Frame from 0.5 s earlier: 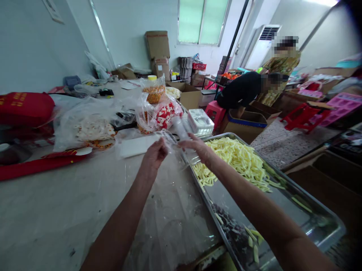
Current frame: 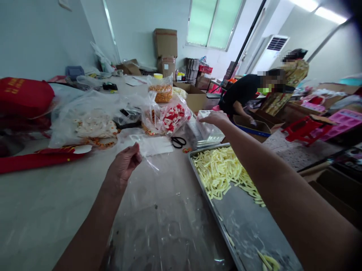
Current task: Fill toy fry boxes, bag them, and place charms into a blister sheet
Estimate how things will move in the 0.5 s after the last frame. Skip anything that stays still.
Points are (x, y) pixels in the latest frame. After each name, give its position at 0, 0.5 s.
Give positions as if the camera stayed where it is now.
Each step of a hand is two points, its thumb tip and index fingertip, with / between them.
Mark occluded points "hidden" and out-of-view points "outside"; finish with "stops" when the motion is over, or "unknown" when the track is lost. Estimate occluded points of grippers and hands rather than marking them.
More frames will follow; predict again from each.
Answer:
single clear blister tray: (148, 153) (160, 158)
left hand: (139, 146)/(135, 149) (147, 142)/(145, 151)

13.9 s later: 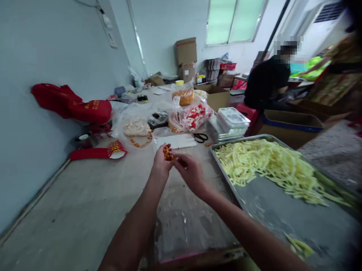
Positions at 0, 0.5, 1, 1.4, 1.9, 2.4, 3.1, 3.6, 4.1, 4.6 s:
metal tray of toy fries: (283, 192) (283, 192) (283, 192) (283, 192) (283, 192) (284, 193) (260, 184) stops
handful of orange charms: (168, 153) (167, 171) (160, 168) (173, 170) (178, 174) (181, 185) (180, 193) (159, 176) (158, 178) (156, 180)
small orange charm: hidden (173, 177) (200, 157) stops
small orange charm: hidden hidden hidden hidden hidden hidden (184, 180) (183, 161) stops
left hand: (165, 140)/(167, 142) (163, 162)/(165, 163) (162, 161)/(165, 158) (177, 164)/(177, 162) (181, 169)/(181, 167) (185, 175)/(186, 177) (185, 179)/(183, 181) (160, 171)/(164, 165) (163, 169)/(162, 167) (163, 171)/(163, 172)
right hand: (174, 162)/(172, 158) (174, 179)/(174, 179) (200, 157)/(201, 157) (197, 157)/(201, 157) (218, 162)/(224, 164) (269, 252)/(256, 232) (184, 178)/(182, 177) (182, 160)/(183, 160) (180, 160)/(181, 158) (163, 172)/(163, 171)

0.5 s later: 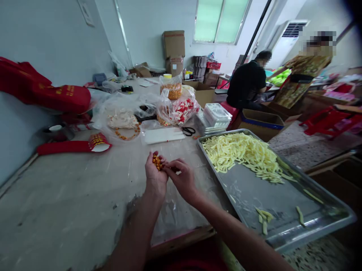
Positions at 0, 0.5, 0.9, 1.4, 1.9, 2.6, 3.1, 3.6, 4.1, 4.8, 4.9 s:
metal tray of toy fries: (263, 181) (263, 181) (263, 181) (263, 181) (256, 174) (239, 168) stops
handful of orange charms: (158, 162) (150, 160) (163, 161) (168, 165) (172, 174) (171, 181) (149, 167) (148, 170) (146, 171) (126, 165) (126, 167)
small orange charm: (164, 166) (189, 149) stops
small orange charm: hidden hidden hidden hidden hidden (174, 169) (173, 153) stops
left hand: (153, 153)/(156, 154) (152, 153)/(155, 150) (167, 155)/(167, 153) (171, 160)/(171, 158) (176, 165)/(176, 166) (176, 168)/(174, 170) (151, 162)/(154, 157) (153, 160)/(152, 158) (154, 161)/(153, 163) (129, 156)/(133, 156) (129, 160)/(133, 157)
right hand: (166, 167)/(166, 168) (188, 148)/(189, 149) (186, 149)/(189, 149) (205, 151)/(210, 153) (244, 221)/(235, 208) (174, 167)/(173, 167) (172, 152)/(172, 152) (170, 152)/(171, 150) (153, 163)/(153, 163) (155, 158)/(153, 161) (155, 156)/(153, 159)

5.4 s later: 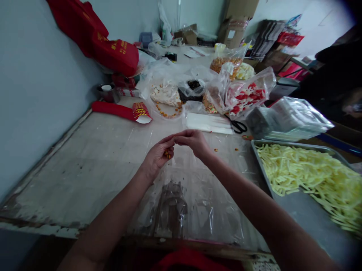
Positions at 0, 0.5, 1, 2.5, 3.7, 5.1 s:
handful of orange charms: (169, 154) (147, 148) (145, 160) (127, 159) (103, 165) (78, 163)
small orange charm: (192, 148) (187, 150) (181, 153) stops
small orange charm: hidden (169, 147) hidden hidden (119, 162) (119, 162)
left hand: (177, 140)/(176, 136) (149, 143)/(154, 136) (153, 150)/(155, 149) (120, 136)/(127, 145) (100, 146)/(104, 152) (76, 149)/(78, 152)
right hand: (174, 138)/(173, 137) (173, 147)/(172, 150) (156, 152)/(151, 151) (123, 145)/(125, 144) (98, 153)/(106, 151) (81, 148)/(88, 148)

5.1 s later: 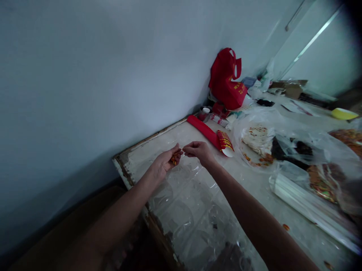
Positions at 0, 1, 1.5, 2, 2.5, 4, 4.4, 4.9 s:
handful of orange charms: (175, 157) (164, 149) (169, 150) (141, 149) (128, 158) (123, 165) (123, 166) (137, 170)
small orange charm: (183, 151) hidden hidden (182, 141) stops
small orange charm: hidden hidden (167, 145) (172, 127) (172, 130) (168, 131) stops
left hand: (180, 147)/(180, 149) (162, 140)/(167, 140) (162, 138)/(173, 139) (140, 140)/(145, 137) (125, 150)/(128, 146) (119, 156)/(122, 152) (118, 156)/(123, 152) (130, 161)/(136, 155)
right hand: (184, 148)/(184, 149) (168, 138)/(169, 139) (167, 143)/(168, 142) (173, 127)/(173, 123) (172, 129)/(170, 125) (141, 146)/(140, 146) (142, 146)/(144, 141) (143, 164)/(145, 166)

